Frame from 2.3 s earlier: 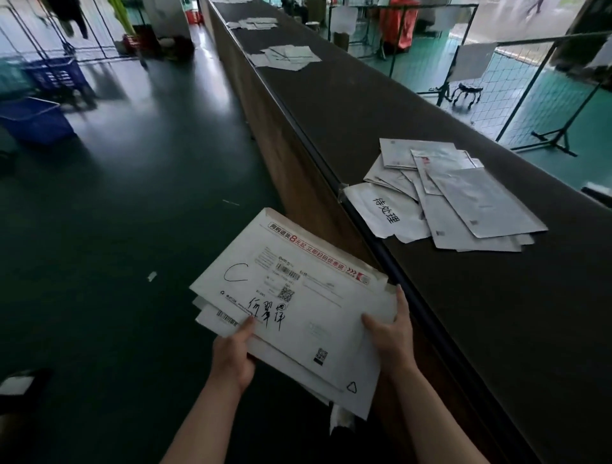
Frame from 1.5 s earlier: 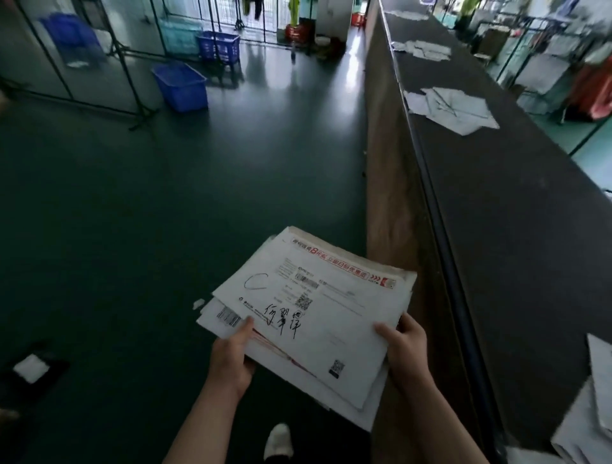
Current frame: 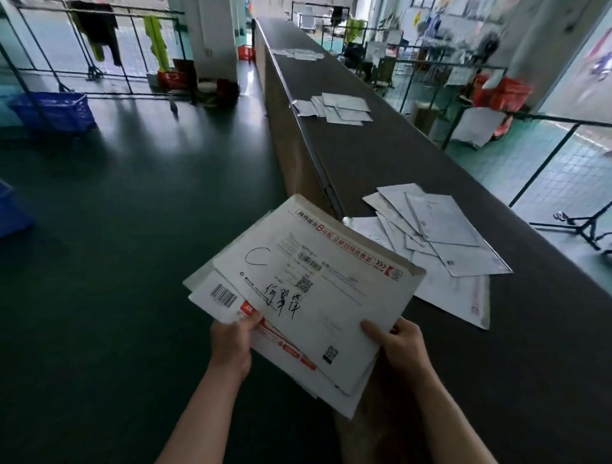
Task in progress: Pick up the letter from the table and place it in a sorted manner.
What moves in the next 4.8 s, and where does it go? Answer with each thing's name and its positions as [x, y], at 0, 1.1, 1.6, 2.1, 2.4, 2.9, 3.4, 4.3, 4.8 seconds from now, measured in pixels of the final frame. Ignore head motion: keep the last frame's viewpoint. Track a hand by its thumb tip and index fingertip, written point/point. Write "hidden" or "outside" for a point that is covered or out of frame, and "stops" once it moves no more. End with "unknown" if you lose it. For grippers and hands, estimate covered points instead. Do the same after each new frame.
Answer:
white envelope marked C with handwritten Chinese name: [316, 287] [425, 194] stops
white envelope marked B with red advert: [268, 337] [337, 221] [274, 167] [257, 146] [253, 125] [279, 112] [316, 105] [353, 108] [353, 108]
plain white envelope marked C with barcode labels: hidden [312, 158] [226, 126] [216, 115] [219, 89] [253, 91] [288, 80] [306, 82] [283, 103]
left hand: [261, 316]/[258, 303] [324, 191]/[325, 188] [254, 143]/[253, 140] [229, 119]/[229, 121] [223, 90]/[227, 96] [244, 84]/[245, 84] [288, 73]/[291, 74] [301, 83]/[307, 81] [296, 98]/[307, 99]
right hand: [363, 325]/[366, 318] [407, 206]/[415, 218] [295, 142]/[309, 134] [275, 125]/[277, 126] [272, 103]/[274, 107] [280, 85]/[283, 86] [311, 83]/[314, 84] [304, 83]/[307, 87] [266, 105]/[273, 108]

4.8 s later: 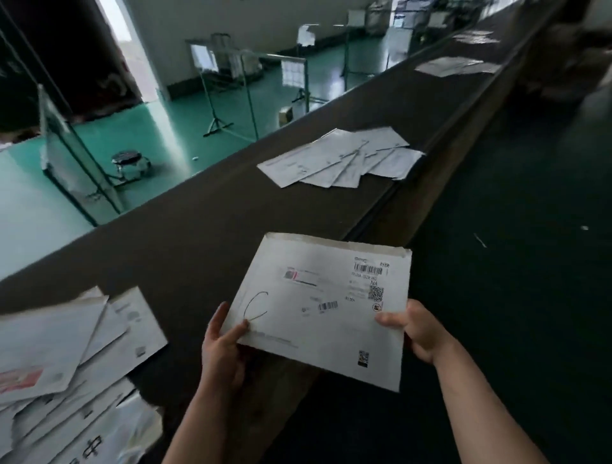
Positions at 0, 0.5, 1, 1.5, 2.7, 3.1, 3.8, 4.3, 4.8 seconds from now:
plain white envelope marked C with barcode labels: [323, 306] [435, 235] [387, 146] [388, 109] hidden hidden hidden hidden hidden
left hand: [251, 323]/[235, 302] [379, 258]/[376, 251] [358, 170]/[356, 167] [371, 126]/[355, 124] [523, 58]/[522, 58] [540, 49]/[540, 50] [544, 39]/[545, 40] [557, 36]/[557, 38] [538, 29]/[538, 30]
right hand: [377, 317]/[367, 301] [496, 257]/[489, 251] [431, 155]/[427, 152] [422, 114]/[424, 119] [534, 65]/[531, 66] [558, 61]/[556, 63] [559, 38]/[557, 40] [566, 40]/[564, 41] [548, 27]/[547, 28]

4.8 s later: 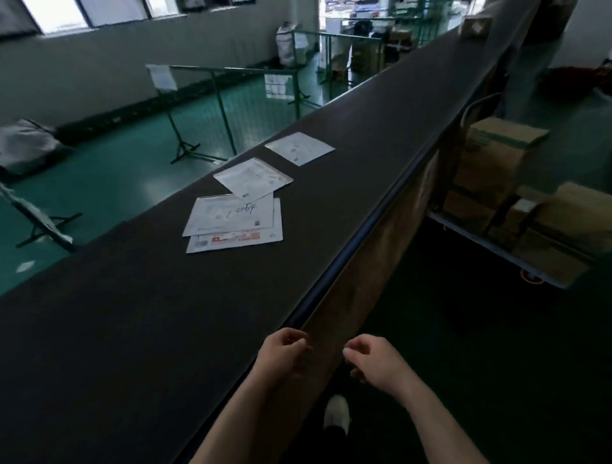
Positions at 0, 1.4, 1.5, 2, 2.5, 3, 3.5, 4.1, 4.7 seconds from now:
white envelope marked C and 2064: [229, 214] [229, 214] [229, 214] [280, 213] [278, 213] [288, 242] [302, 235] [312, 224] [318, 204]
white envelope marked A: [299, 148] [299, 148] [305, 146] [306, 150] [323, 169] [352, 202] [351, 200] [355, 179] [365, 154]
white envelope marked C with red advert and blue sticker: [237, 237] [275, 238] [274, 238] [272, 244] [266, 251] [245, 273] [249, 261] stops
left hand: [305, 341]/[308, 336] [332, 198]/[315, 201] [332, 197]/[315, 199] [334, 202]/[316, 200] [329, 199]/[314, 202] [307, 231]/[287, 246] [311, 233]/[284, 241] [313, 226]/[304, 216] [334, 186]/[325, 181]
right hand: [343, 349]/[341, 349] [321, 163]/[318, 162] [315, 162]/[312, 158] [311, 168]/[309, 163] [334, 190]/[328, 186] [364, 197]/[371, 187] [379, 203]/[387, 199] [388, 185]/[386, 179] [392, 163]/[393, 158]

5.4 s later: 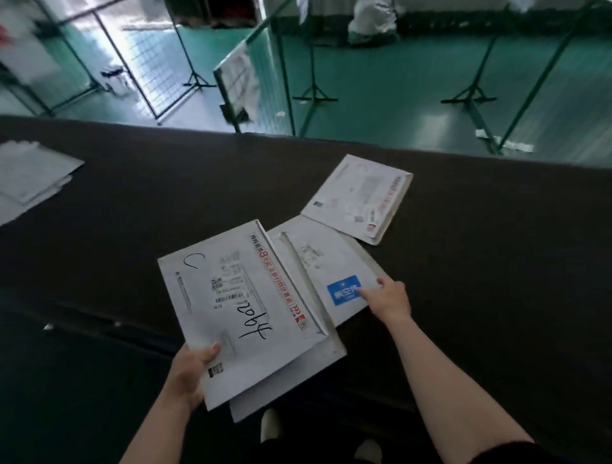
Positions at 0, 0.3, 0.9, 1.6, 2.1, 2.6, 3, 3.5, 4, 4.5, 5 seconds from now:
white envelope marked C and 2064: [244, 308] [233, 310] [242, 281] [272, 283] [193, 358] [177, 435] [149, 435] [53, 457] outside outside outside
white envelope marked A: [292, 371] [264, 363] [256, 331] [293, 345] [251, 450] outside outside outside outside outside outside
white envelope marked C with red headline and printed text: [359, 198] [359, 198] [367, 201] [374, 245] [294, 269] [271, 332] [279, 320] [248, 296] [49, 352] outside outside
white envelope marked C with red advert and blue sticker: [330, 268] [311, 266] [335, 286] [303, 399] outside outside outside outside outside [59, 463] outside
left hand: [221, 346]/[223, 329] [208, 341]/[210, 325] [227, 299]/[217, 299] [252, 302]/[246, 300] [168, 398]/[158, 381] outside outside outside outside outside outside
right hand: [356, 288]/[376, 283] [315, 301]/[330, 295] [323, 238]/[342, 228] [322, 288]/[333, 285] [303, 322]/[301, 306] [282, 363]/[295, 329] [279, 401]/[298, 417] [216, 380]/[221, 374] [48, 376]/[50, 366] outside outside

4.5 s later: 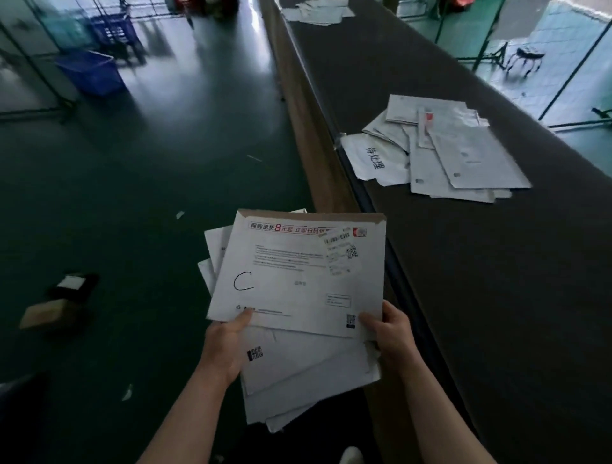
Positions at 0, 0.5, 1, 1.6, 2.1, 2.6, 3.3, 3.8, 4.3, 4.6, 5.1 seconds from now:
white envelope marked C and 2064: [287, 349] [200, 189] [232, 98] [218, 49] [216, 22] outside outside outside outside outside outside
white envelope marked A: [316, 383] [228, 209] [252, 114] [236, 60] [232, 33] [246, 11] outside outside outside outside outside
white envelope marked C with red headline and printed text: [301, 273] [226, 152] [246, 80] [224, 42] [230, 22] [241, 11] outside outside outside outside outside
white envelope marked C with red advert and blue sticker: [287, 418] [221, 224] [251, 123] [237, 67] [245, 35] [250, 12] outside outside outside outside outside
left hand: [254, 314]/[252, 301] [178, 170]/[176, 165] [215, 88]/[212, 79] [198, 50]/[195, 45] [200, 22]/[203, 21] outside outside outside outside outside outside
right hand: [361, 318]/[360, 305] [259, 163]/[266, 170] [274, 87]/[287, 85] [246, 35]/[254, 30] [247, 16]/[248, 12] outside outside outside outside outside outside

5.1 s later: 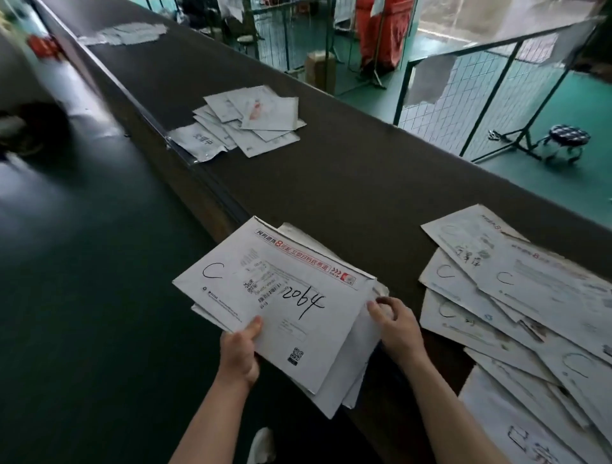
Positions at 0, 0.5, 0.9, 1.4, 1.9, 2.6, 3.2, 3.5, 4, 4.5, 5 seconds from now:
white envelope marked C and 2064: [277, 297] [309, 260] [485, 287] outside outside hidden hidden hidden hidden hidden hidden
white envelope marked A: [346, 368] [346, 370] [401, 315] [473, 324] [424, 275] [155, 195] [126, 144] [71, 116] [3, 86] [36, 54] [14, 37]
white envelope marked C with red advert and blue sticker: [354, 392] [355, 386] [346, 250] [416, 264] [359, 248] [89, 219] [101, 169] [60, 140] [13, 110] [38, 76] [20, 56]
left hand: [261, 320]/[258, 302] [295, 285]/[297, 269] [384, 287]/[387, 278] [442, 310]/[447, 300] [399, 280]/[394, 269] [111, 207]/[117, 207] [60, 169]/[63, 172] [24, 140]/[28, 142] outside [10, 72]/[11, 70] outside
right hand: [367, 299]/[375, 297] [369, 304]/[385, 317] [567, 357]/[563, 360] outside [494, 322]/[508, 324] [197, 205]/[202, 202] [158, 136]/[158, 139] [104, 105]/[103, 107] [37, 83]/[41, 86] [65, 62]/[67, 62] [44, 43]/[45, 43]

